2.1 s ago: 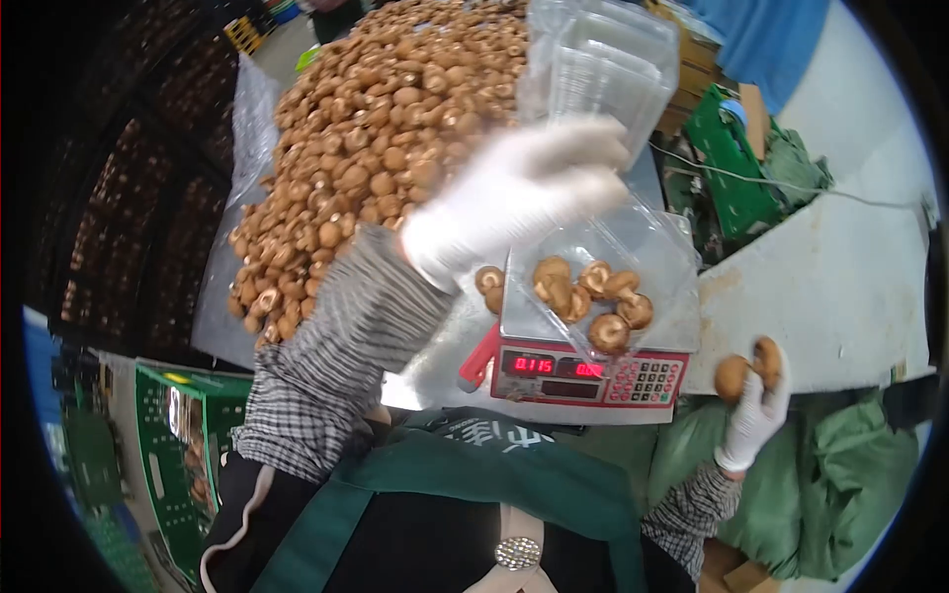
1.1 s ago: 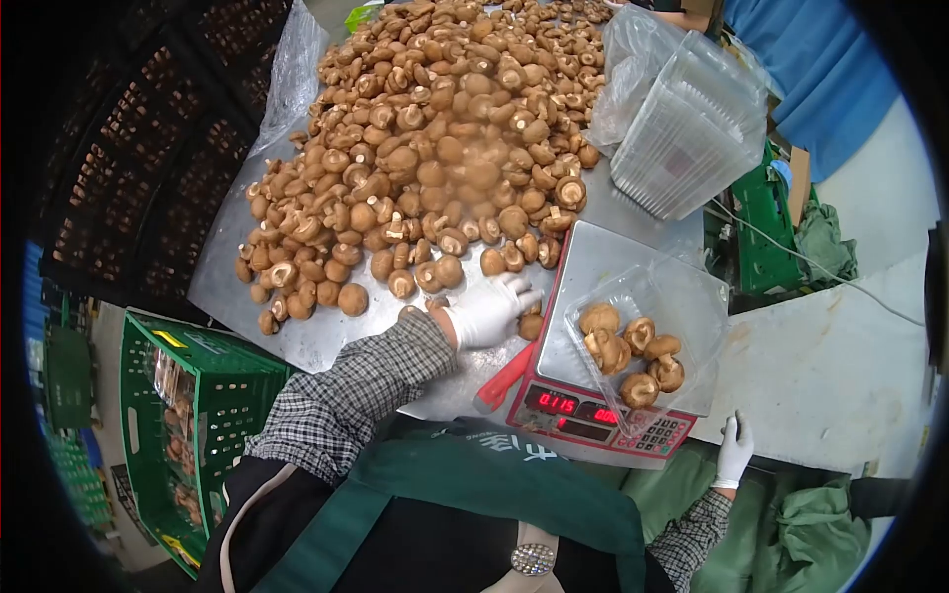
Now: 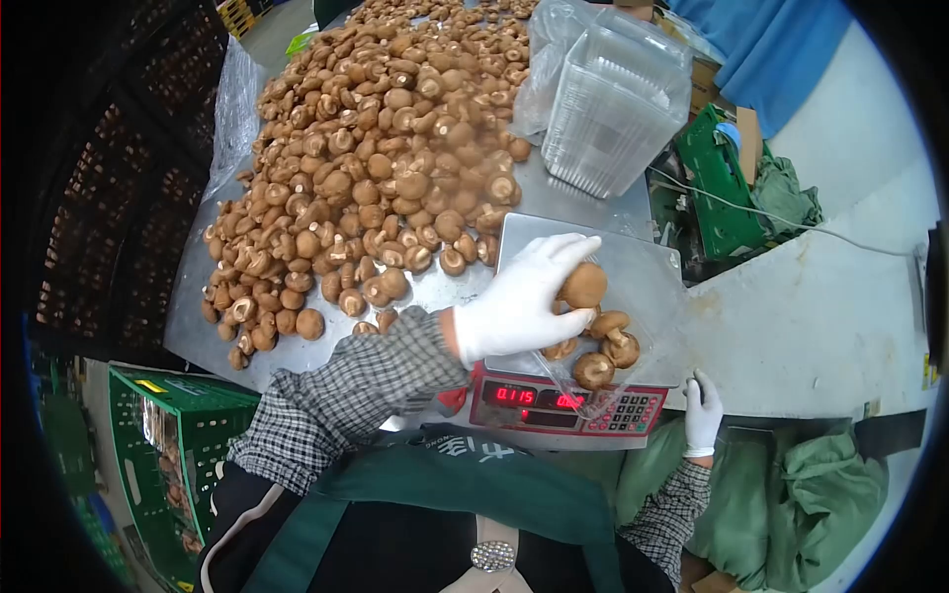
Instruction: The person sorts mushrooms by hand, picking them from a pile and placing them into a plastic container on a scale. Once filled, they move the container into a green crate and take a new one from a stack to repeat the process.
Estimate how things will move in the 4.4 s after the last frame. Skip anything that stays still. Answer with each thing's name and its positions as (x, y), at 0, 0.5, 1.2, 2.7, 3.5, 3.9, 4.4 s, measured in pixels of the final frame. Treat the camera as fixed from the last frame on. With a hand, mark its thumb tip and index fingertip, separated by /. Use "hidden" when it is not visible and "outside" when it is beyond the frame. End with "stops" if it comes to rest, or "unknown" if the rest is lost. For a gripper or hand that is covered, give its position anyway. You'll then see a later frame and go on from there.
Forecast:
brown mushroom: hidden hidden hidden (422, 176) (665, 423) hidden hidden
left hand: (581, 309)/(590, 245) (452, 203)/(450, 181) (649, 281)/(647, 226) (405, 173)/(419, 165) (652, 368)/(677, 411) (303, 252)/(284, 222) (291, 264)/(278, 240)
right hand: (693, 385)/(695, 376) (701, 402)/(703, 395) (710, 309)/(727, 274) (714, 350)/(715, 341) (650, 425)/(685, 392) (718, 386)/(741, 375) (338, 292)/(338, 265)

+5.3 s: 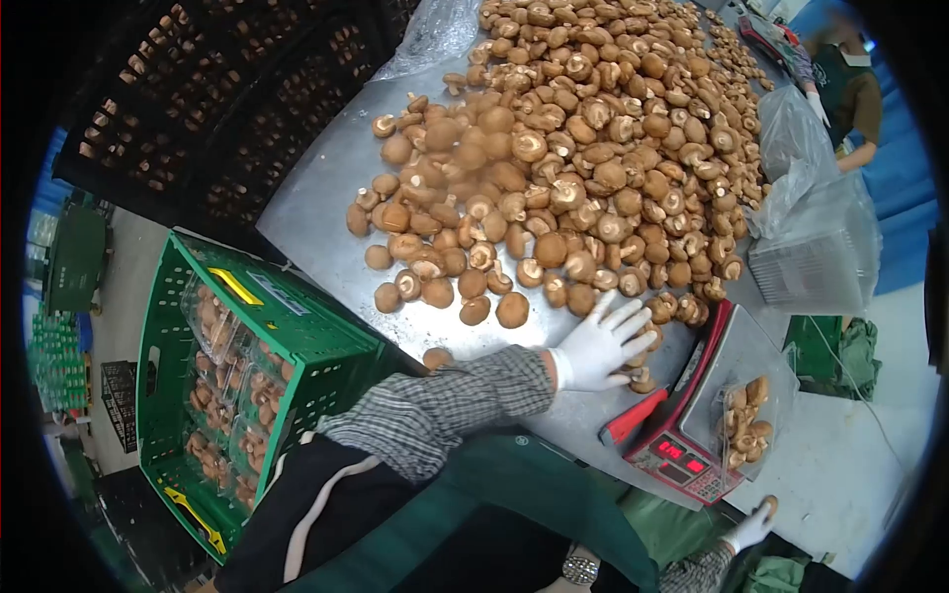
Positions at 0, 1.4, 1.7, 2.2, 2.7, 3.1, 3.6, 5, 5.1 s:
brown mushroom: (770, 506) (642, 372) (699, 524) hidden hidden hidden hidden hidden hidden
small round brown mushroom: hidden hidden (503, 331) (517, 347) (433, 379) (488, 353) hidden (481, 374) (476, 379)
large brown mushroom: (550, 249) (550, 249) (550, 249) (550, 249) (541, 245) (573, 279) (477, 324) (461, 383) (458, 385)
pair of brown mushrooms: hidden hidden hidden hidden hidden hidden hidden (527, 320) (496, 339)
left hand: (626, 378)/(652, 333) (419, 327)/(426, 333) (494, 295)/(526, 301) (510, 337)/(539, 320) (424, 348)/(450, 353) (476, 314)/(516, 326) (471, 297)/(497, 298) (453, 341)/(500, 323) (443, 343)/(496, 323)
right hand: (768, 503)/(768, 504) (653, 378)/(651, 357) (706, 528)/(705, 523) (628, 440)/(636, 421) (542, 265)/(543, 230) (597, 271)/(560, 270) (569, 266)/(578, 244) (550, 318)/(529, 291) (506, 356)/(502, 321)

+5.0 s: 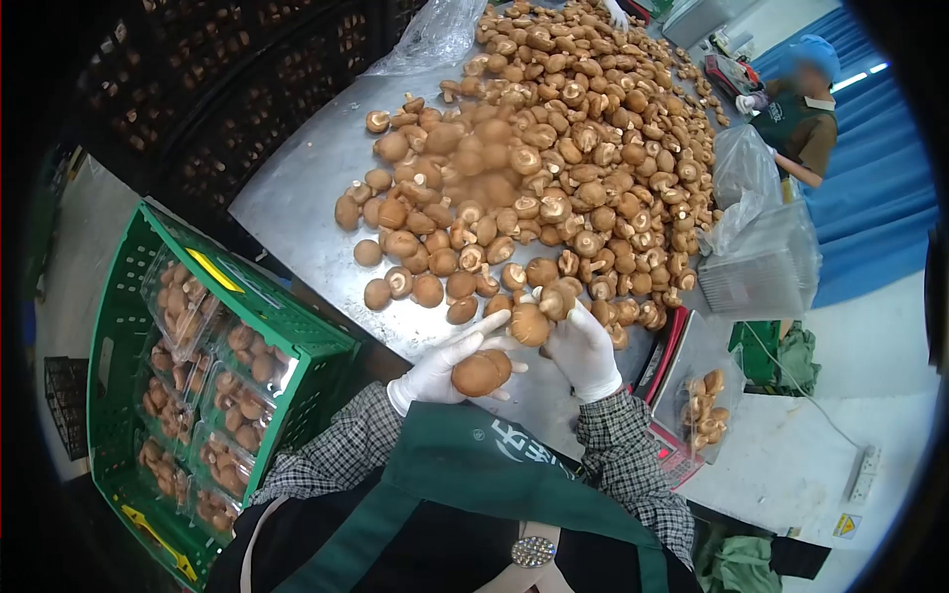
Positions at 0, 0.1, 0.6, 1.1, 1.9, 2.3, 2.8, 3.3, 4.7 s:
large brown mushroom: (474, 375) (473, 376) (428, 395) (414, 391) (750, 415) (749, 407) (743, 348) (615, 416) hidden
pair of brown mushrooms: (540, 314) (513, 331) (435, 357) (424, 354) (762, 407) (758, 403) (721, 366) (598, 426) hidden
pair of brown mushrooms: hidden hidden (511, 276) (542, 271) (738, 448) (724, 446) (741, 442) (725, 463) hidden
left hand: (479, 332)/(508, 318) (471, 333)/(506, 317) (421, 354)/(448, 342) (404, 346)/(437, 339) (749, 428)/(771, 401) (754, 421)/(758, 401) (749, 335)/(747, 342) (621, 423)/(621, 416) (582, 389)/(609, 369)
right hand: (563, 312)/(540, 288) (526, 345)/(515, 315) (506, 277)/(517, 236) (545, 271)/(554, 231) (734, 453)/(756, 442) (724, 451)/(741, 442) (736, 449)/(750, 443) (718, 471)/(737, 459) (739, 452)/(750, 450)

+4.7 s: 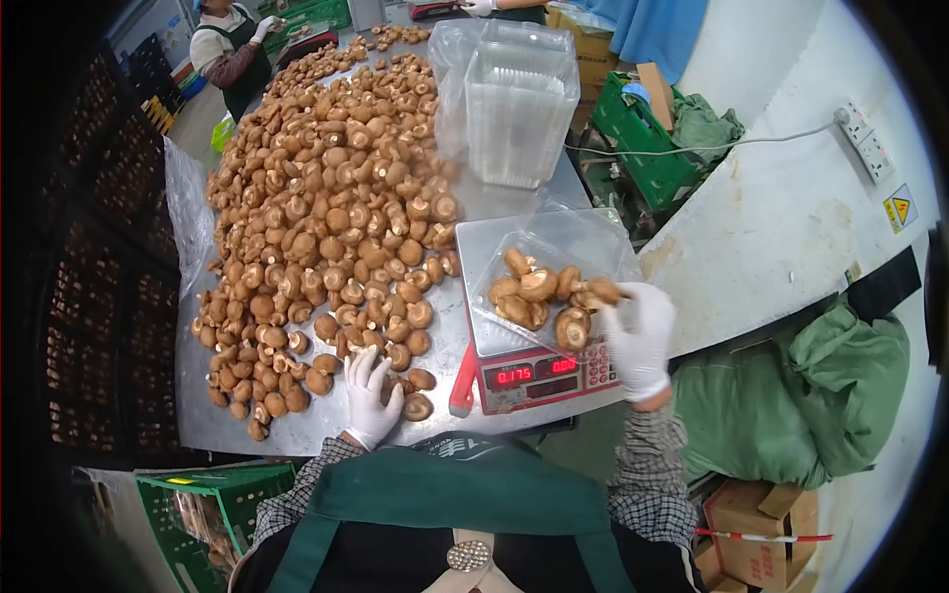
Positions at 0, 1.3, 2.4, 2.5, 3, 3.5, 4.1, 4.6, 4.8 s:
clear plastic clamshell container: (555, 285) (555, 285) (555, 285) (555, 285) (558, 281) (561, 281) (565, 272) stops
brown mushroom with pale underside: hidden (382, 392) (544, 287) (544, 287) (544, 287) (544, 287) hidden hidden hidden
left hand: (397, 388)/(389, 359) (392, 393)/(388, 375) (467, 284)/(469, 250) (483, 309)/(489, 278) (520, 319)/(520, 285) (522, 316)/(516, 284) (545, 308)/(544, 269) (568, 280)/(562, 254) (559, 268)/(557, 242)
right hand: (609, 305)/(621, 290) (654, 383)/(663, 368) (667, 306)/(660, 296) (660, 283)/(650, 277) (650, 248)/(639, 244) (644, 254)/(643, 241) (572, 330)/(575, 309) (590, 343)/(583, 310) (587, 332)/(580, 309)

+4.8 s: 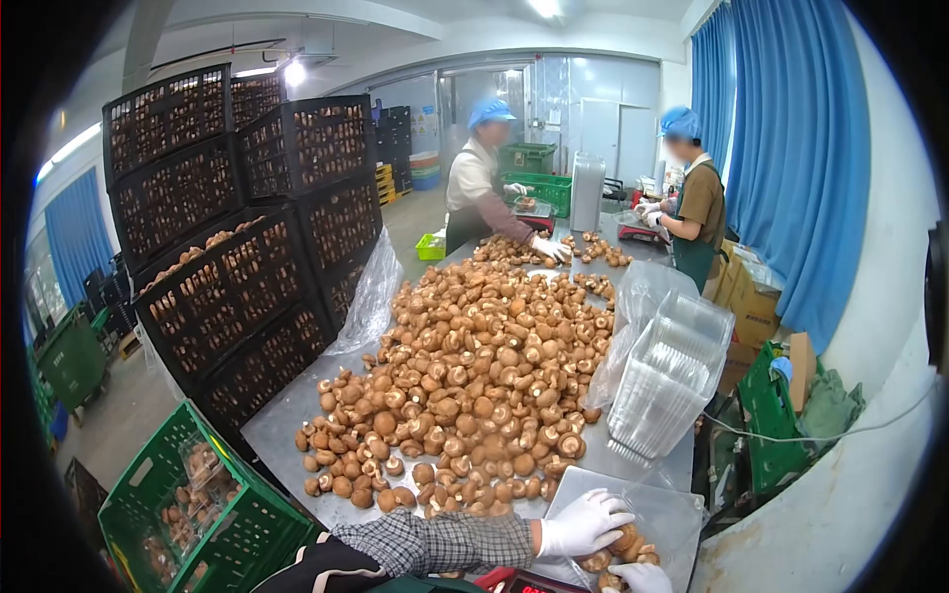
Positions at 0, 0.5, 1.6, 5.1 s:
left hand: (620, 535)/(632, 514) (616, 543)/(634, 519) (579, 560)/(594, 513) unknown
right hand: (609, 588)/(614, 570) (620, 567)/(617, 553) (744, 532)/(720, 514) unknown

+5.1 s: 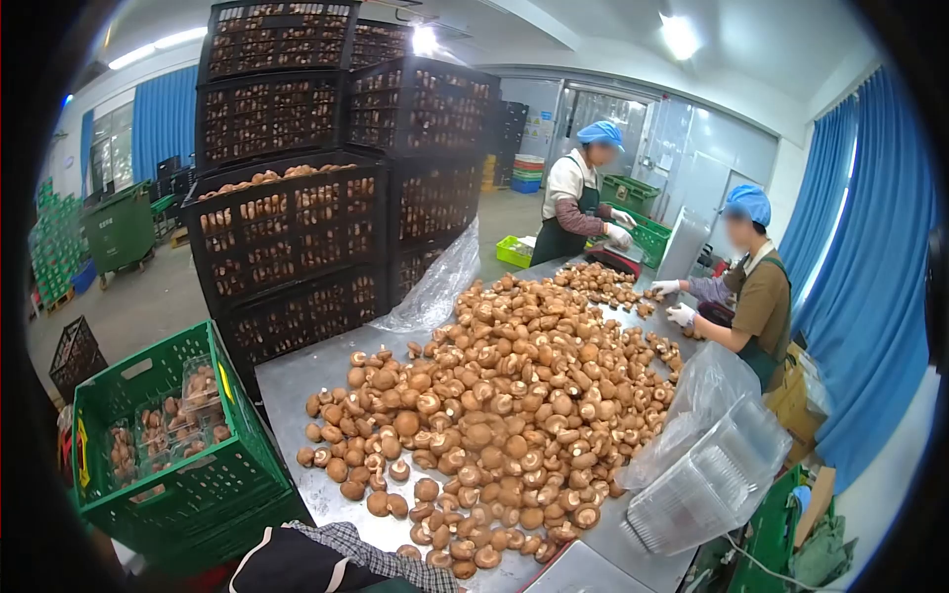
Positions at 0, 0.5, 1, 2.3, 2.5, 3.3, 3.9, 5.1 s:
clear plastic clamshell container: hidden hidden hidden (393, 522) (217, 419) (185, 404) (164, 395) (164, 395)

